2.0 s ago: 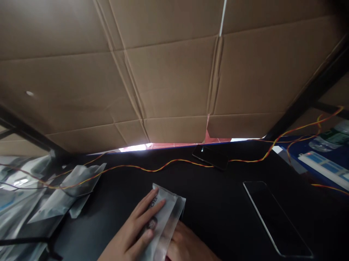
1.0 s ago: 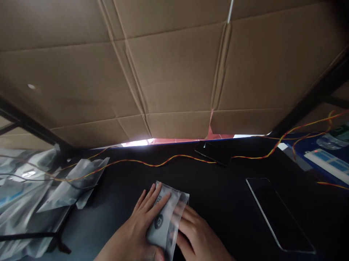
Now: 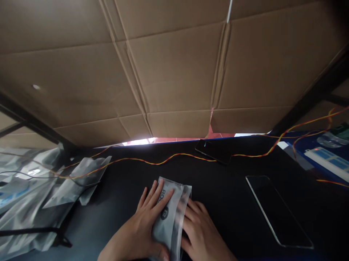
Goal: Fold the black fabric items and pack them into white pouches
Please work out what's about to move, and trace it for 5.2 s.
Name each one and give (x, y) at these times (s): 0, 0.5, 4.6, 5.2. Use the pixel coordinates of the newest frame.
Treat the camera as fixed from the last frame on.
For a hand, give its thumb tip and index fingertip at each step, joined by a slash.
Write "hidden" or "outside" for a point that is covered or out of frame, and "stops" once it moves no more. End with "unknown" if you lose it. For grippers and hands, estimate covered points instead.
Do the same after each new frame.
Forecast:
frosted white zip pouch with logo: (170, 220) (173, 220) (181, 210) (181, 211)
left hand: outside/(171, 191) outside/(187, 210) (187, 211)/(186, 194) (185, 209)/(190, 189)
right hand: (180, 233)/(165, 210) (197, 233)/(186, 217) (200, 208)/(193, 191) (198, 186)/(192, 187)

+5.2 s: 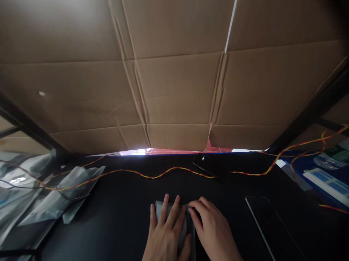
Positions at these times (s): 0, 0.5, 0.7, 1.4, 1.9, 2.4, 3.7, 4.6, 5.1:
frosted white zip pouch with logo: (174, 238) (173, 238) (173, 240) (160, 241) (160, 243) (159, 238) (99, 224) stops
left hand: (180, 233)/(186, 208) (179, 227)/(185, 208) (176, 227)/(185, 208) (164, 213)/(172, 196) (156, 241)/(163, 215) outside/(169, 224) unknown
right hand: (194, 206)/(189, 206) (195, 227)/(193, 238) (199, 235)/(193, 243) unknown

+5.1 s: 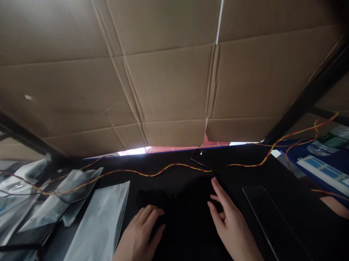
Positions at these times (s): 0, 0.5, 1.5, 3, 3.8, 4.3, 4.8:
black fabric item: (183, 221) (183, 225) (183, 223) (181, 230) (188, 232) (185, 231) (174, 227)
left hand: (160, 221)/(166, 214) (163, 230)/(168, 202) (164, 212)/(163, 188) unknown
right hand: (210, 203)/(210, 182) (202, 225)/(193, 202) (210, 205)/(201, 191) (209, 234)/(202, 225) (231, 215)/(239, 203) (218, 199)/(223, 194) (195, 212)/(182, 201)

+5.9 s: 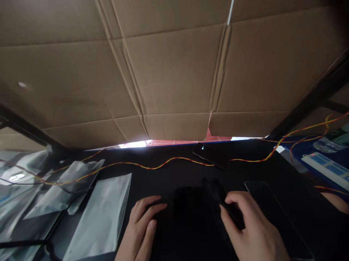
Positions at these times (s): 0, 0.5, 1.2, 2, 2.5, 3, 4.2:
frosted white zip pouch with logo: (101, 217) (101, 217) (101, 217) (138, 220) (150, 212) (150, 218) (155, 225)
black fabric item: (196, 221) (192, 221) (190, 223) (195, 218) (194, 219) (191, 224) (180, 232)
left hand: (154, 218)/(165, 206) (186, 221)/(191, 197) (184, 214)/(191, 192) (144, 233)/(156, 203) (145, 218)/(154, 201) (151, 221)/(160, 198) (162, 234)/(176, 214)
right hand: (220, 202)/(220, 203) (207, 214)/(193, 196) (191, 215)/(189, 193) (165, 232)/(159, 224) (197, 211)/(187, 197) (181, 220)/(186, 204) (180, 216)/(180, 206)

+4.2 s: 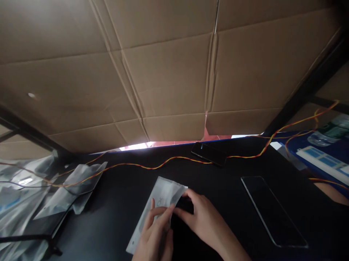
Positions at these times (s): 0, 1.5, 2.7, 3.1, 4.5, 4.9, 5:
frosted white zip pouch with logo: (155, 217) (164, 219) (165, 223) (165, 218) (177, 226) (178, 217) (179, 215)
left hand: (164, 227)/(175, 207) (179, 249)/(179, 200) (179, 260)/(177, 200) (170, 245)/(177, 223) unknown
right hand: (181, 212)/(180, 202) (154, 237)/(149, 208) (190, 224)/(178, 199) (204, 221)/(192, 211) (203, 197)/(199, 205) (209, 201)/(200, 187) (210, 205)/(203, 191)

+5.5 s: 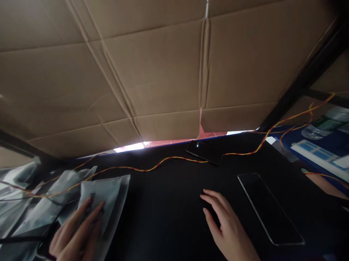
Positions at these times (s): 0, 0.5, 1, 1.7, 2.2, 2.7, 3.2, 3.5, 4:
frosted white zip pouch with logo: (98, 220) (93, 227) (93, 227) (101, 223) (101, 219) (164, 221) (172, 220) (170, 223) (165, 224)
left hand: (103, 227)/(106, 206) (169, 218)/(175, 195) (176, 216)/(183, 195) (118, 216)/(121, 202) (107, 210)/(109, 198) (161, 215)/(168, 199) (176, 208)/(182, 188) (172, 208)/(180, 189) (166, 204)/(173, 186)
right hand: (208, 208)/(200, 197) (194, 215)/(184, 196) (191, 216)/(182, 196) (190, 214)/(181, 195) (190, 214)/(181, 196) (195, 211)/(189, 190) (191, 192)/(185, 190) (183, 185)/(181, 192) (185, 218)/(186, 235)

